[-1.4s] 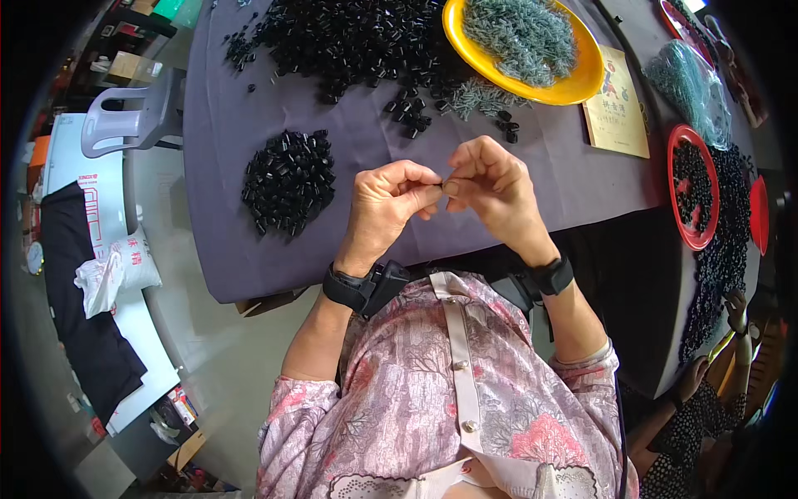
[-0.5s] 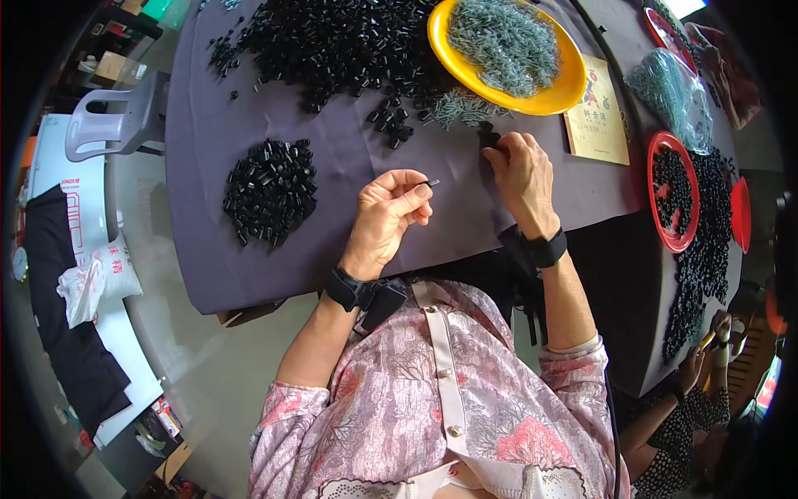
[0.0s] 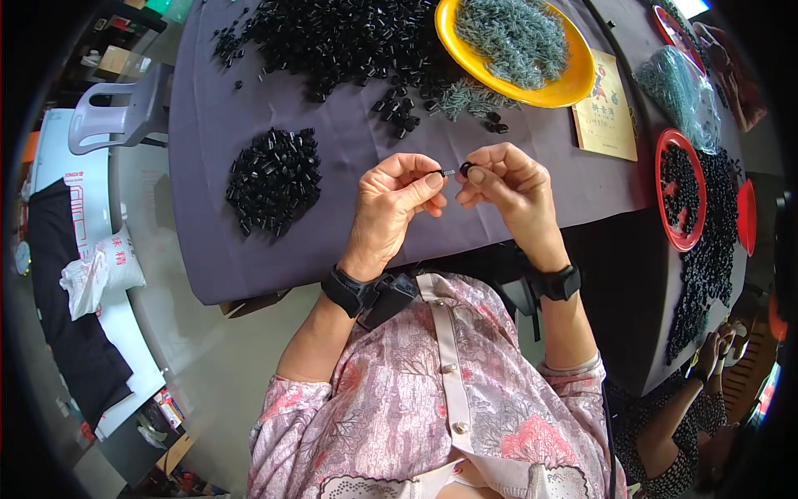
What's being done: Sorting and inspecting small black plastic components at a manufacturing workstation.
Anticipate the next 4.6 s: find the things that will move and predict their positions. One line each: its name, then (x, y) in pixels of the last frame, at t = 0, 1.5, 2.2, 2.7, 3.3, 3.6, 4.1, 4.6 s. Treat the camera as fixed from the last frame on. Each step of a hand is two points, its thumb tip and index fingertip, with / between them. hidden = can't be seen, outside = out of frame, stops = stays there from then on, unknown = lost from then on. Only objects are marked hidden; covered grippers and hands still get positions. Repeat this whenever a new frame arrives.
black plastic shell: (466, 168) (447, 179) (434, 188) (425, 174) hidden hidden hidden hidden
left hand: (435, 176)/(436, 166) (433, 175)/(433, 166) (423, 176)/(428, 162) (426, 179)/(435, 156) (413, 173)/(423, 151) (330, 163)/(329, 157) (286, 151)/(264, 135) (389, 153)/(385, 134)
right hand: (473, 170)/(467, 161) (454, 184)/(448, 172) (438, 197)/(433, 169) (433, 186)/(423, 158) (418, 191)/(411, 160) (437, 192)/(430, 168) (469, 146)/(463, 139) (457, 128)/(452, 124)

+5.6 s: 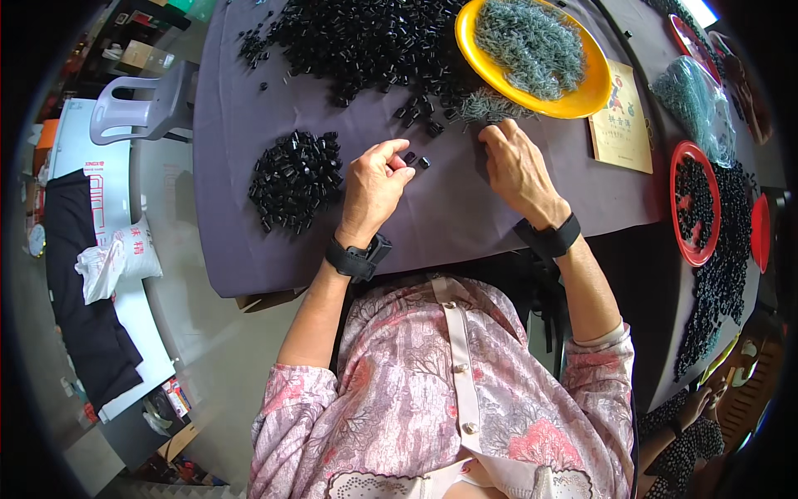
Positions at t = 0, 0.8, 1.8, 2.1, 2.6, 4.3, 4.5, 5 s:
small black plastic insert: hidden hidden hidden hidden hidden (404, 135) (419, 143) (445, 175)
small grey spring: hidden (472, 158) hidden hidden hidden hidden (463, 171) (451, 176)
left hand: (408, 170)/(406, 141) (467, 155)/(468, 156) (391, 96)/(394, 76) (400, 133)/(407, 117) (402, 137)/(395, 120) (390, 121)/(400, 128) (406, 136)/(417, 140) (433, 163)/(440, 167)
right hand: (495, 153)/(486, 137) (475, 166)/(471, 155) (503, 186)/(499, 180) (504, 186)/(500, 180) (505, 183)/(502, 179) (499, 181)/(496, 172) (472, 178)/(467, 166) (465, 173)/(460, 169)

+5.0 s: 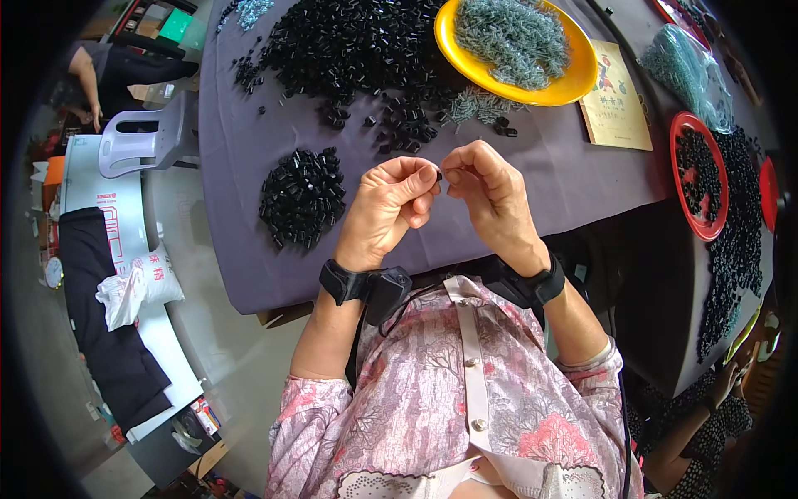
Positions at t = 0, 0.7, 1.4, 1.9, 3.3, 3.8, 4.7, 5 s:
small black plastic insert: (438, 176) (441, 191) (395, 194) (414, 180) hidden hidden hidden hidden
small grey spring: (444, 176) (445, 193) (400, 190) (419, 174) hidden hidden hidden hidden
black plastic shell: (420, 168) (420, 168) (419, 169) (442, 167) (451, 173) (450, 174) (436, 189) (436, 193)
left hand: (425, 166)/(432, 169) (432, 179)/(439, 188) (383, 189)/(391, 191) (403, 179)/(413, 175) (438, 169)/(441, 172) (434, 161)/(439, 165) (423, 174)/(433, 173) (426, 181)/(433, 176)
right hand: (457, 172)/(452, 169) (452, 188)/(451, 184) (425, 182)/(424, 165) (450, 165)/(436, 161) (456, 178)/(455, 167) (457, 178)/(457, 170) (441, 200)/(432, 166) (439, 203)/(429, 174)

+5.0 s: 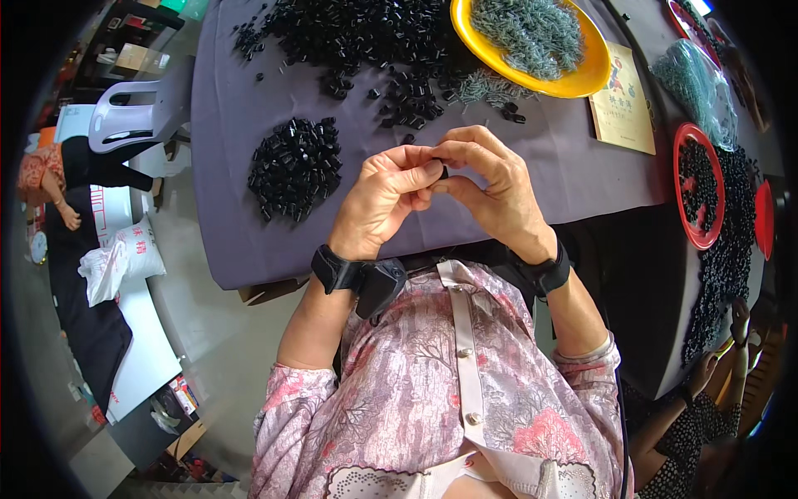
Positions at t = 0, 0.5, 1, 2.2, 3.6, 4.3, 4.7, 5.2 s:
small black plastic insert: hidden hidden hidden hidden (437, 144) (436, 173) (401, 166) (402, 160)
small grey spring: hidden hidden hidden hidden (449, 148) (441, 174) (405, 166) (406, 161)
black plastic shell: hidden hidden hidden hidden hidden (407, 139) (407, 139) (425, 141)
left hand: (433, 158)/(439, 154) (438, 165)/(442, 156) (443, 166)/(455, 164) (333, 173)/(314, 170) (422, 138)/(427, 129) (424, 169)/(427, 163) (391, 163)/(392, 159) (388, 156)/(390, 150)
right hand: (444, 181)/(437, 149) (446, 182)/(442, 150) (451, 179)/(447, 150) (489, 131)/(487, 125) (459, 153)/(454, 140) (446, 176)/(447, 162) (416, 166)/(418, 152) (435, 153)/(422, 140)

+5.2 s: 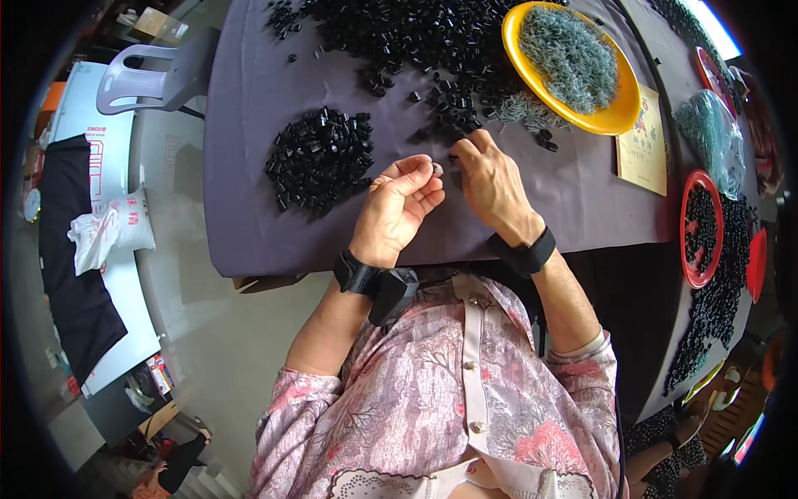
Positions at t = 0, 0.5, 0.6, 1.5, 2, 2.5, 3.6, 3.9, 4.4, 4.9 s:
small black plastic insert: (435, 170) (458, 153) (470, 149) (489, 147) (502, 153) hidden hidden hidden hidden hidden
small grey spring: (439, 171) (464, 155) (478, 153) (496, 154) hidden hidden hidden hidden hidden hidden
black plastic shell: (463, 154) (482, 160) (491, 163) (516, 167) (512, 159) (502, 161) hidden hidden hidden hidden
left hand: (422, 163)/(424, 158) (447, 151)/(447, 141) (459, 147)/(460, 136) (479, 144)/(480, 132) (494, 147)/(494, 138) (492, 147)/(499, 135) (473, 179)/(481, 168) (383, 164)/(380, 159) (415, 135)/(417, 118) (417, 112)/(413, 107)
right hand: (465, 166)/(455, 151) (483, 167)/(474, 153) (496, 169)/(486, 152) (517, 171)/(517, 160) (512, 165)/(517, 158) (497, 168)/(508, 167) (478, 197)/(478, 168) (479, 196)/(479, 175) (488, 191)/(485, 180) (498, 189)/(494, 181)

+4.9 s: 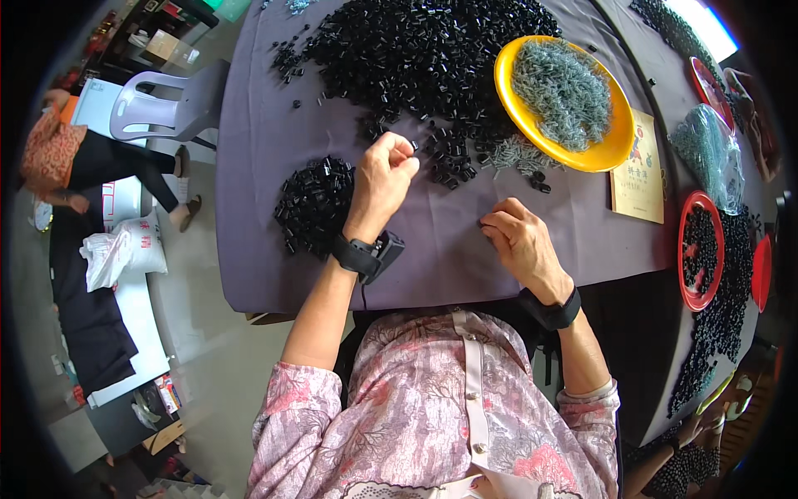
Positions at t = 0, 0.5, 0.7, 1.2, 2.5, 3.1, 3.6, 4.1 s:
small black plastic insert: (414, 146) (447, 179) (451, 185) (455, 193) (478, 211) (484, 224) (474, 225) (484, 222)
small grey spring: hidden hidden hidden hidden (485, 209) (490, 226) (481, 224) (492, 222)
black plastic shell: hidden hidden hidden hidden (542, 173) (542, 173) (542, 173) (521, 213)
left hand: (415, 159)/(411, 153) (449, 186)/(448, 174) (452, 192)/(451, 180) (462, 200)/(460, 190) (470, 209)/(477, 203) (479, 219)/(482, 214) (468, 222)/(473, 218) (476, 220)/(482, 215)
right hand: (493, 231)/(489, 224) (542, 202)/(542, 194) (552, 194)/(554, 185) (537, 189)/(543, 183) (497, 218)/(491, 207) (498, 227)/(496, 209) (520, 218)/(518, 203) (523, 219)/(523, 206)

